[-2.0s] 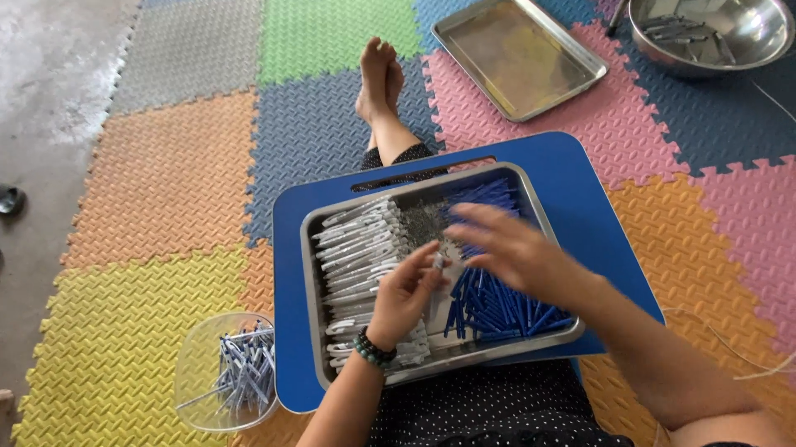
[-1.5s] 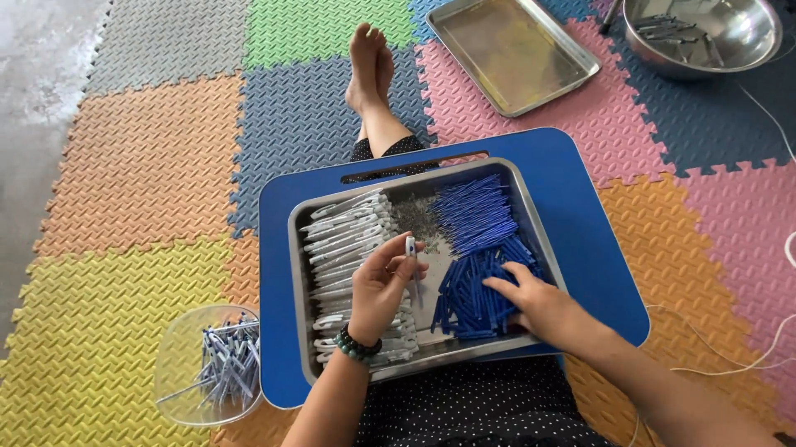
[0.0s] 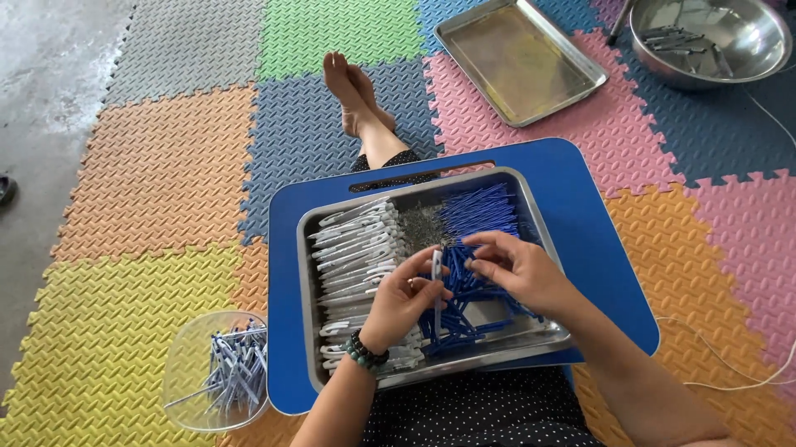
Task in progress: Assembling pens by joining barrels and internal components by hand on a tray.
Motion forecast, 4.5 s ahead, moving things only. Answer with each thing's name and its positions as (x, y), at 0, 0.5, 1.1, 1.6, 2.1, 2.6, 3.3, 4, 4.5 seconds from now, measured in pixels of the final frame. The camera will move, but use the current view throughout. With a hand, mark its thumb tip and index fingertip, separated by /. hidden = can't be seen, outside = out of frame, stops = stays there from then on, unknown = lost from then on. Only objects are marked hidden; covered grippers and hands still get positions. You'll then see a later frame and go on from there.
blue pen plunger: (465, 252) (443, 254) (451, 232) (453, 238) hidden hidden hidden hidden hidden
left hand: (438, 283)/(433, 244) (433, 280)/(425, 240) (442, 290)/(438, 249) (439, 287)/(440, 262) (442, 284)/(443, 262) (439, 283)/(443, 269) (440, 284)/(441, 270) (318, 284)/(312, 258) (217, 344)/(204, 332)
right hand: (478, 268)/(468, 243) (456, 267)/(443, 245) (449, 248)/(452, 211) (452, 238)/(454, 220) (452, 245)/(452, 240) (464, 230)/(463, 236) (460, 234)/(463, 246) (461, 238)/(458, 232) (435, 233)/(427, 231)

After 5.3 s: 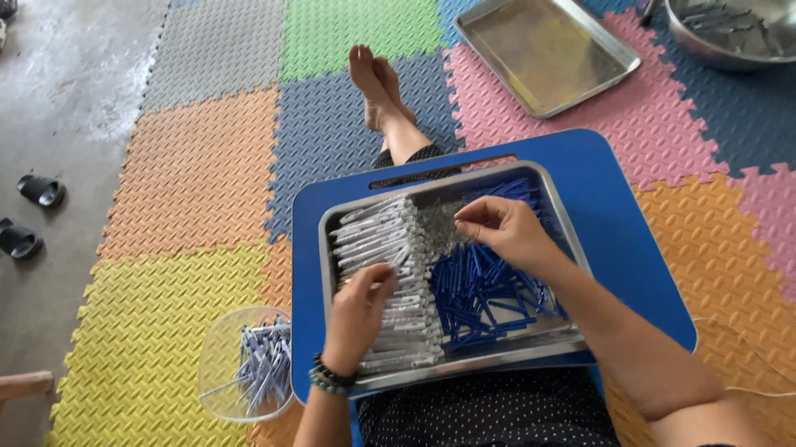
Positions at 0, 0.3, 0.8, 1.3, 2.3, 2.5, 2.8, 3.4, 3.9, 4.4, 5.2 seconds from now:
white pen barrel: (388, 267) (433, 256) (434, 260) (429, 257) (439, 271) (442, 272) (434, 267) stops
thin blue ink refill: hidden hidden hidden hidden (476, 237) (472, 231) (453, 238) hidden hidden hidden hidden
left hand: (393, 281)/(393, 269) (435, 272)/(434, 258) (433, 278)/(432, 263) (431, 280)/(425, 259) (436, 287)/(436, 266) (435, 287)/(437, 267) (431, 287)/(432, 267) (430, 284)/(430, 265) stops
right hand: (459, 231)/(459, 218) (466, 227)/(469, 213) (463, 236)/(455, 232) (507, 248)/(509, 242) (496, 229)/(488, 227) (495, 204)/(474, 210) (467, 229)/(445, 216) (466, 252)/(460, 225) (475, 221)/(478, 208) (474, 223)/(473, 217) (468, 229)/(464, 234)

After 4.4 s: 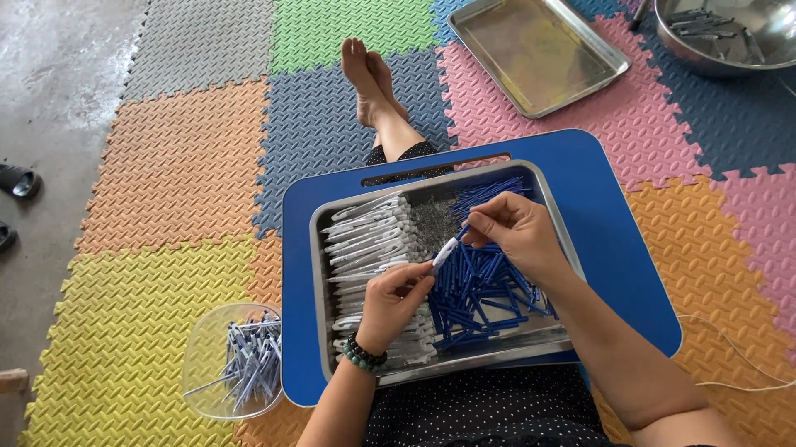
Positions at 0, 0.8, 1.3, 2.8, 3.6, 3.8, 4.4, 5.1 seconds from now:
white pen barrel: (438, 261) (436, 259) (437, 260) (231, 331) hidden hidden hidden hidden
white pen barrel: hidden hidden hidden hidden (378, 277) (379, 279) (424, 233) (439, 247)
left hand: (432, 279)/(432, 260) (429, 275)/(429, 262) (429, 276)/(431, 264) (233, 349)/(231, 344) (365, 292)/(366, 278) (366, 295)/(367, 281) (425, 260)/(422, 239) (431, 275)/(435, 252)
right hand: (475, 219)/(474, 213) (469, 225)/(465, 230) (458, 233)/(460, 254) (465, 248)/(450, 237) (460, 252)/(458, 241) (457, 256)/(463, 247) (459, 241)/(461, 231) (466, 236)/(465, 228)

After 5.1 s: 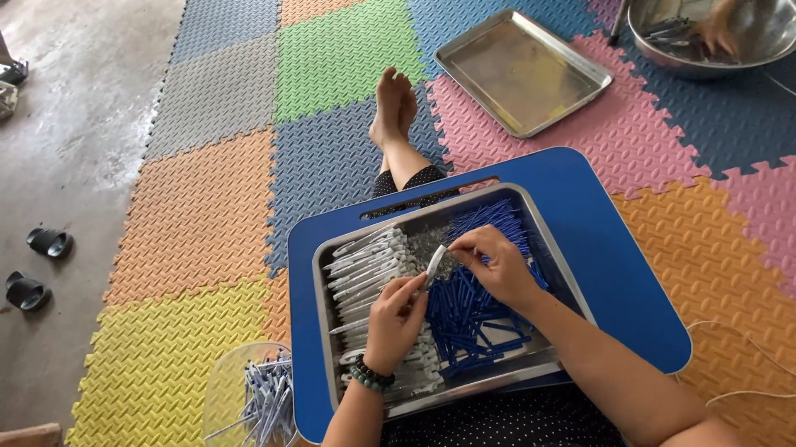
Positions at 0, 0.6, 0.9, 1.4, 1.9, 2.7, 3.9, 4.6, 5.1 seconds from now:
white pen barrel: (430, 269) (434, 275) (426, 276) (416, 265) (421, 271) (408, 271) (429, 276) stops
left hand: (424, 298)/(427, 275) (424, 303)/(429, 281) (421, 301)/(425, 283) (416, 298)/(415, 274) (416, 296)/(418, 277) (408, 293)/(409, 276) (418, 294)/(420, 281) stops
right hand: (455, 257)/(453, 250) (459, 258)/(452, 252) (469, 244)/(461, 228) (499, 253)/(501, 248) (482, 242)/(474, 242) (458, 280)/(453, 255) (460, 238)/(455, 228) (450, 249)/(447, 246) (449, 250)/(446, 251)

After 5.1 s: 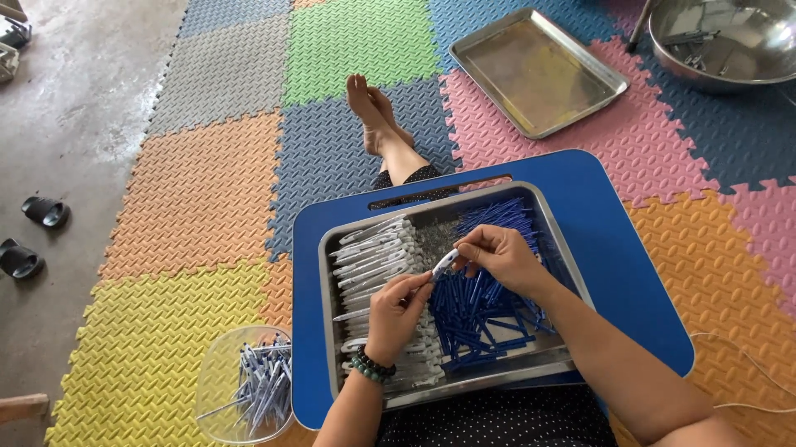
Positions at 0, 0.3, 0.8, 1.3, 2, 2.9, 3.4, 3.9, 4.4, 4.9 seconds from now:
white pen barrel: hidden hidden hidden (384, 299) (444, 263) (432, 265) (425, 264) (430, 264) (439, 273) (406, 269)
thin blue ink refill: hidden hidden hidden hidden hidden hidden hidden (462, 233) (463, 253) hidden
left hand: (429, 284)/(429, 270) (371, 278)/(371, 260) (247, 367)/(228, 357) (372, 318)/(378, 300) (434, 283)/(439, 268) (427, 286)/(430, 269) (421, 282)/(423, 267) (424, 283)/(427, 267) (429, 285)/(433, 270) (404, 280)/(408, 270)
right hand: (461, 246)/(458, 247) (452, 262)/(454, 263) (460, 267)/(461, 262) (467, 254)/(458, 247) (466, 242)/(466, 230) (469, 244)/(465, 229) (491, 244)/(495, 239) (479, 229)/(473, 230) (466, 241)/(463, 239) (436, 280)/(440, 271)

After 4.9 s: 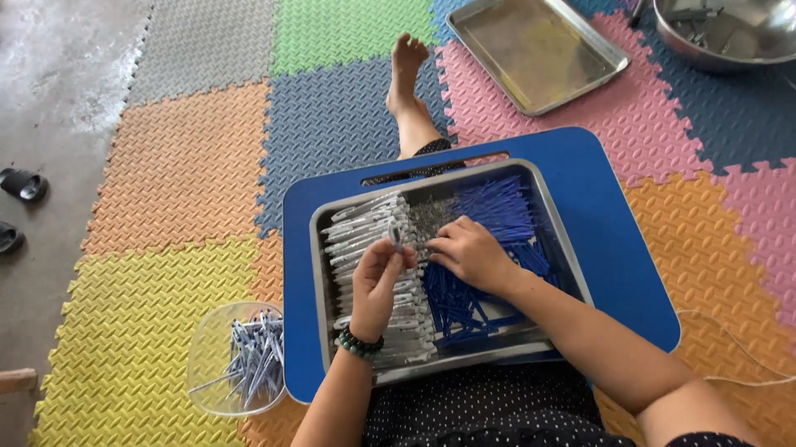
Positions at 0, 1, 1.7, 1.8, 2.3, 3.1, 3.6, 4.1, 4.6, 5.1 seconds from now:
white pen barrel: (397, 243) (420, 241) (436, 250) (435, 250) (437, 244) (436, 247) (434, 245) (435, 248) (407, 237) (214, 278)
left hand: (395, 255)/(399, 245) (412, 259)/(416, 246) (421, 263)/(427, 249) (420, 261)/(427, 247) (422, 265)/(424, 246) (426, 265)/(426, 251) (423, 262)/(425, 251) (422, 263)/(425, 253) (395, 251)/(403, 236) (232, 292)/(213, 283)
right hand: (427, 255)/(431, 246) (460, 216)/(450, 213) (457, 228)/(461, 213) (459, 225)/(465, 209) (467, 209)/(462, 199) (463, 214)/(457, 214) (456, 223)/(454, 229) (454, 227)/(451, 236) (451, 233)/(449, 230) (441, 245)/(444, 236)

